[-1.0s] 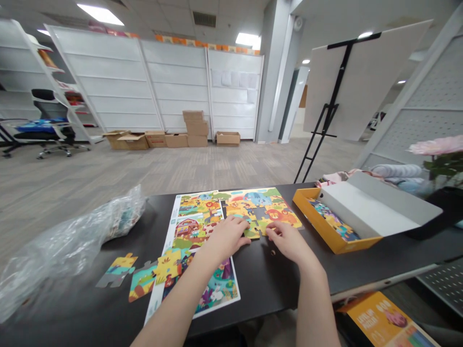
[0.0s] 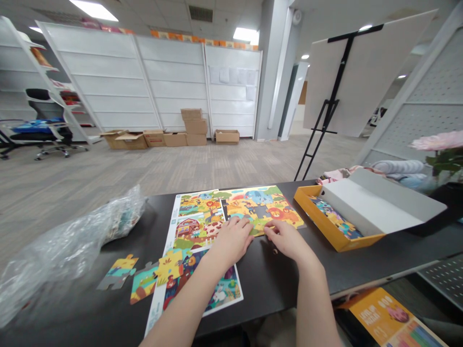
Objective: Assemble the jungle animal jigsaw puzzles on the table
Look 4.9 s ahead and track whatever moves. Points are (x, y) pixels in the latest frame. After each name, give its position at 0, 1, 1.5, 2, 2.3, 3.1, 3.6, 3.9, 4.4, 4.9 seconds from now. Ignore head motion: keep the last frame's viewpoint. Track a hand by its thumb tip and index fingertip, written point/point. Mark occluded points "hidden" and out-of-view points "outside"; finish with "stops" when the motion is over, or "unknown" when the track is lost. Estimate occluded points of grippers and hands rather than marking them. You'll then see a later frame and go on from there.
teal puzzle piece with orange plants: (145, 283) (145, 283) (146, 281) (147, 278) (148, 278) (193, 251) (225, 242) (234, 236) (241, 232) (233, 235)
left hand: (253, 237)/(253, 231) (252, 236)/(258, 228) (200, 234)/(205, 239) (141, 294)/(154, 265) (142, 296)/(152, 267) (191, 264)/(198, 243) (224, 252)/(223, 241) (234, 248)/(231, 240) (241, 242)/(240, 236) (231, 243)/(231, 237)
right hand: (265, 229)/(265, 233) (268, 228)/(258, 225) (263, 225)/(259, 221) (256, 224)/(255, 224) (255, 225)/(254, 226) (255, 227)/(253, 228) (258, 226)/(256, 227) (257, 227)/(256, 227) (256, 231)/(254, 233) (257, 231)/(255, 234)

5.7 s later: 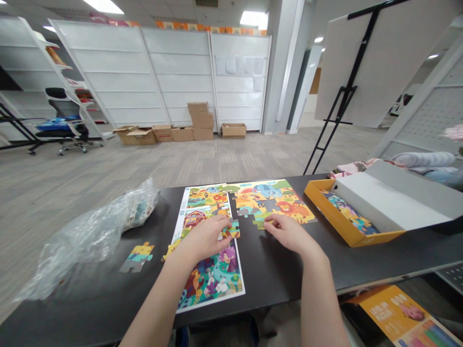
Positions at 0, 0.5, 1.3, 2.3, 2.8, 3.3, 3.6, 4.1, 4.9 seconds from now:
green and teal puzzle piece: (192, 235) (192, 235) (192, 235) (188, 240) (195, 237) (235, 238) (237, 221) (235, 206) (250, 222)
yellow puzzle piece: (171, 251) (171, 251) (175, 253) (165, 259) (159, 262) stops
left hand: (232, 236)/(233, 233) (191, 219)/(197, 219) (178, 267)/(187, 238) (189, 250)/(187, 233) (190, 248)/(202, 220) (225, 249)/(243, 215) (226, 231)/(232, 207) (229, 208)/(225, 198) (238, 234)/(237, 217)
right hand: (266, 224)/(264, 227) (268, 218)/(266, 220) (259, 218)/(258, 221) (260, 219)/(258, 222) (260, 219)/(258, 222) (241, 225)/(237, 224) (246, 217)/(251, 217) (251, 209)/(253, 204) (256, 216)/(253, 213)

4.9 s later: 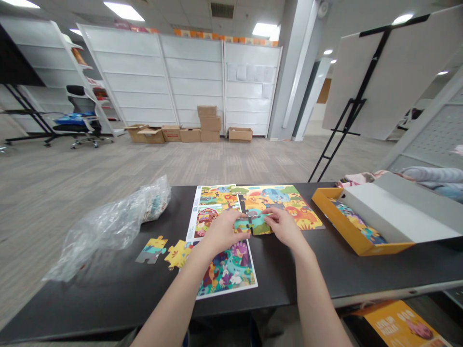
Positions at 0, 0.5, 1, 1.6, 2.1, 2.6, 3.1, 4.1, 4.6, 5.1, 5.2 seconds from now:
left hand: (248, 234)/(247, 218) (249, 234)/(250, 226) (250, 233)/(250, 227) (254, 235)/(255, 227) (254, 235)/(257, 224) (242, 236)/(242, 219) (255, 234)/(256, 225) stops
right hand: (265, 219)/(262, 216) (262, 219)/(260, 216) (266, 221)/(262, 217) (268, 223)/(264, 222) (267, 224)/(262, 222) (264, 227)/(259, 222) (263, 227)/(259, 222) (263, 226)/(260, 222) (262, 227)/(259, 222) (265, 228)/(261, 224) (268, 229)/(262, 226)

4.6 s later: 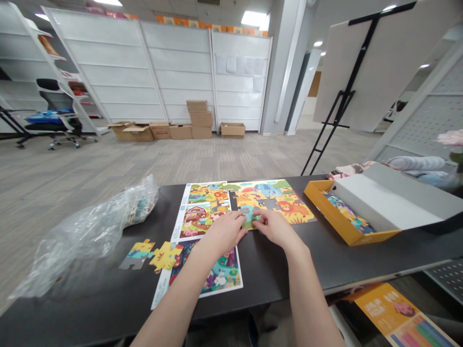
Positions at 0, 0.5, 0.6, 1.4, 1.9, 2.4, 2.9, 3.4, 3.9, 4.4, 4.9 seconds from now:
left hand: (247, 230)/(248, 221) (246, 230)/(249, 222) (246, 230)/(250, 222) (246, 230)/(252, 224) (246, 230)/(253, 223) (246, 230)/(254, 224) (246, 230)/(254, 225) (246, 230)/(246, 227) (237, 232)/(234, 220) (240, 234)/(239, 219) (243, 232)/(242, 219)

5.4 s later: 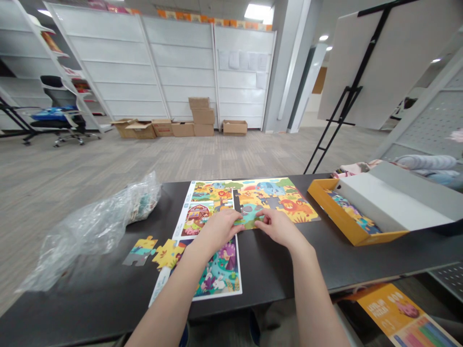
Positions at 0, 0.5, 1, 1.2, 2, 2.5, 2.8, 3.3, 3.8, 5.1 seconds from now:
grey, teal and yellow puzzle piece: (140, 251) (140, 251) (141, 250) (141, 250) (141, 249) (141, 247) (155, 227) (218, 198) (232, 203) (233, 208)
left hand: (244, 227)/(244, 223) (243, 227)/(243, 227) (182, 227)/(188, 226) (156, 240)/(165, 231) (143, 250)/(149, 238) (146, 242)/(146, 234) (157, 217)/(157, 220) (214, 191)/(216, 189) (226, 195)/(228, 194) (219, 210)/(223, 202)
right hand: (257, 222)/(256, 220) (258, 224)/(255, 220) (260, 216)/(257, 214) (261, 212)/(260, 215) (261, 209)/(260, 213) (261, 212)/(259, 215) (259, 213)/(257, 216) (259, 215)/(257, 217) stops

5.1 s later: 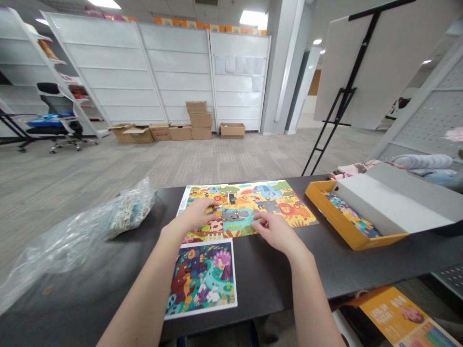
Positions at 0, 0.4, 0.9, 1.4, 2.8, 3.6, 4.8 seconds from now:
orange and yellow animal puzzle piece: hidden hidden hidden hidden (204, 205) (229, 199) (231, 202)
left hand: (215, 216)/(219, 208) (227, 213)/(233, 209) (227, 215)/(236, 215) (228, 214)/(236, 214) (205, 213)/(204, 197) (225, 202)/(228, 197) (232, 201)/(234, 199)

